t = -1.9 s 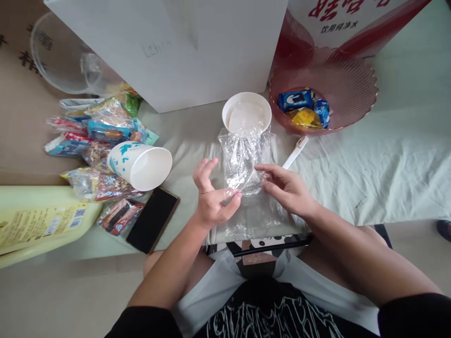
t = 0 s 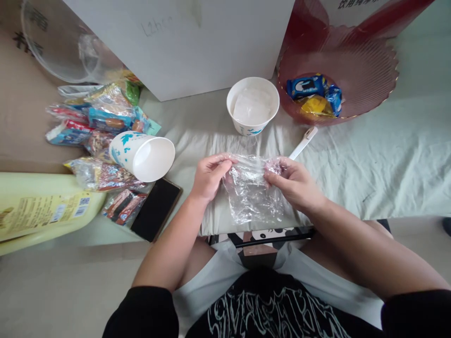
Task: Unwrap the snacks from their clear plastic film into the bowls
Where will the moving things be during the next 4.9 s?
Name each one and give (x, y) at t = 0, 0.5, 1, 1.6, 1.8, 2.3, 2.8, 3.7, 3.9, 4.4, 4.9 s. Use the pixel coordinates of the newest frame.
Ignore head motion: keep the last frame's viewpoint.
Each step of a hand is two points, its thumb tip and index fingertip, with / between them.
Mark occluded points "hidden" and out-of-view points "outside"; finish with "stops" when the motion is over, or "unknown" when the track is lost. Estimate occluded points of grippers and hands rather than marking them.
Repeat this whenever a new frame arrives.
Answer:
loose clear plastic film: (252, 188) (255, 182) (251, 183) (245, 175) (246, 179) (247, 171) (253, 178) (253, 181) (256, 185) (255, 194) (253, 191)
left hand: (233, 160)/(232, 164) (253, 183)/(257, 168) (243, 172)/(245, 171) (232, 173)/(237, 169) (240, 185)/(243, 175) (234, 176)/(234, 175) (239, 184)/(244, 171) (246, 179)/(242, 187) (247, 183)/(251, 188) (248, 181)/(256, 181) (251, 185)/(249, 184)
right hand: (260, 174)/(265, 173) (264, 174)/(269, 166) (262, 171)/(265, 182) (260, 183)/(253, 178) (260, 184)/(256, 184) (263, 177)/(258, 158) (257, 186)/(256, 159) (255, 190)/(255, 181) (252, 195)/(253, 180) (263, 186)/(269, 187) (258, 181)/(261, 183)

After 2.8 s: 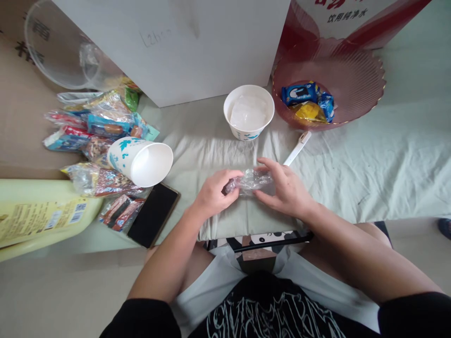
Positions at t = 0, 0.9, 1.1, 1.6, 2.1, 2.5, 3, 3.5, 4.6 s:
loose clear plastic film: (250, 182) (250, 186) (254, 189) (253, 198) (250, 195) (251, 191) (252, 188) (251, 185) hidden
left hand: (237, 188)/(242, 175) (244, 183)/(240, 192) (245, 187)/(248, 192) (245, 185)/(254, 185) (249, 189)/(246, 188) (250, 192)/(248, 186) (256, 193)/(248, 176) (252, 186)/(240, 173) (258, 122)/(258, 122)
right hand: (255, 190)/(253, 164) (253, 194)/(253, 186) (250, 199)/(251, 184) (261, 190)/(266, 191) (255, 185)/(259, 187) (253, 193)/(253, 182) (256, 187)/(258, 184) (270, 173)/(280, 182) (316, 155)/(320, 169)

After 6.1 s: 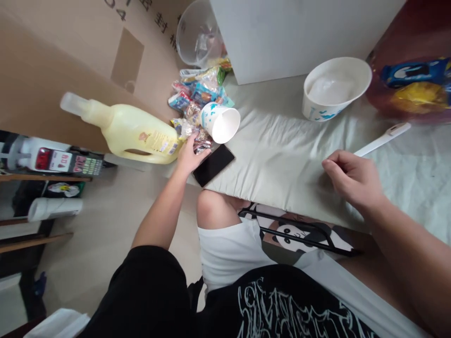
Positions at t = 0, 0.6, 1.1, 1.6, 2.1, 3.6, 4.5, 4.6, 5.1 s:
film-wrapped yellow and brown snack bundle: (195, 134) (176, 121) (324, 125) (318, 125) (316, 128) (301, 156) (302, 144) stops
small red snack pack with black band: (202, 146) (182, 151) (308, 151) (265, 129) (251, 125) stops
white utility knife: (381, 141) (381, 141) (381, 141) (381, 141) (381, 141) (381, 141) (381, 141) (362, 149) (355, 145)
left hand: (209, 151)/(199, 132) (199, 149)/(177, 124) (313, 162)/(319, 128) (272, 133)/(271, 116) (295, 153)/(300, 156) (303, 149)/(307, 137) (309, 154)/(311, 149) (307, 148)/(308, 150) (305, 142)/(295, 122)
right hand: (321, 163)/(329, 174) (305, 169)/(314, 178) (332, 149)/(338, 134) (318, 164)/(314, 166) (318, 143)/(327, 126) (308, 169)/(310, 147) (327, 159)/(323, 147) (362, 147)/(360, 133) (355, 151)/(355, 144)

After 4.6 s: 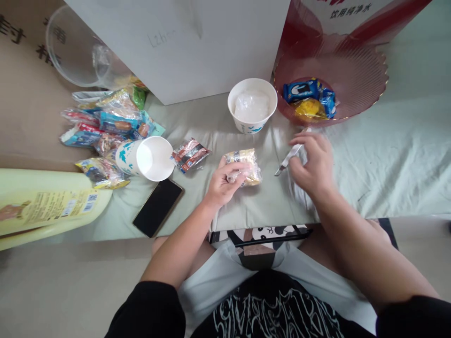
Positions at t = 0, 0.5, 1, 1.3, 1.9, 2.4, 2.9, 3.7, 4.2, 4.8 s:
film-wrapped yellow and brown snack bundle: (242, 168) (242, 170) (248, 164) (247, 167) (255, 175) (256, 187) (250, 178) (246, 172) stops
white utility knife: (290, 156) (284, 153) (272, 178) (271, 165) (289, 158) (295, 151) (276, 155) (289, 154) stops
left hand: (248, 174)/(251, 171) (245, 168)/(231, 146) (251, 169)/(244, 154) (246, 170)/(241, 153) (254, 173)/(249, 157) (258, 189)/(261, 171) (243, 170)/(246, 159) (241, 163)/(239, 156) stops
right hand: (289, 158)/(284, 146) (286, 162)/(284, 155) (262, 170)/(262, 180) (270, 165)/(259, 165) (284, 168)/(275, 163) (284, 154)/(284, 153) (280, 160)/(276, 149) (263, 185)/(260, 186) (263, 180)/(262, 171) (263, 193)/(254, 199)

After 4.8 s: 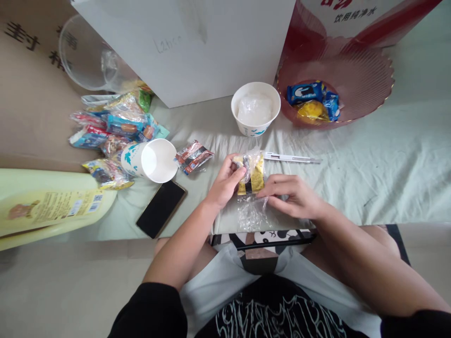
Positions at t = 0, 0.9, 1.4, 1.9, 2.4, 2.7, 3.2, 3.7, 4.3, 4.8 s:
film-wrapped yellow and brown snack bundle: (250, 175) (260, 176) (263, 178) (257, 184) (257, 183) (256, 183) (255, 183) (255, 187) stops
left hand: (246, 167)/(244, 158) (262, 200)/(253, 153) (235, 164)/(244, 171) (250, 172)/(244, 176) (250, 172)/(247, 174) (262, 189)/(252, 168) (263, 184)/(252, 166) (259, 186)/(259, 170) (259, 186)/(259, 171) (254, 184)/(255, 171)
right hand: (266, 197)/(258, 202) (256, 184)/(265, 162) (265, 178)/(269, 163) (257, 189)/(260, 165) (263, 181)/(259, 170) (267, 174)/(268, 179) (269, 177)/(274, 183) (264, 172)/(264, 172) (265, 176)/(268, 184) (269, 179)/(275, 186)

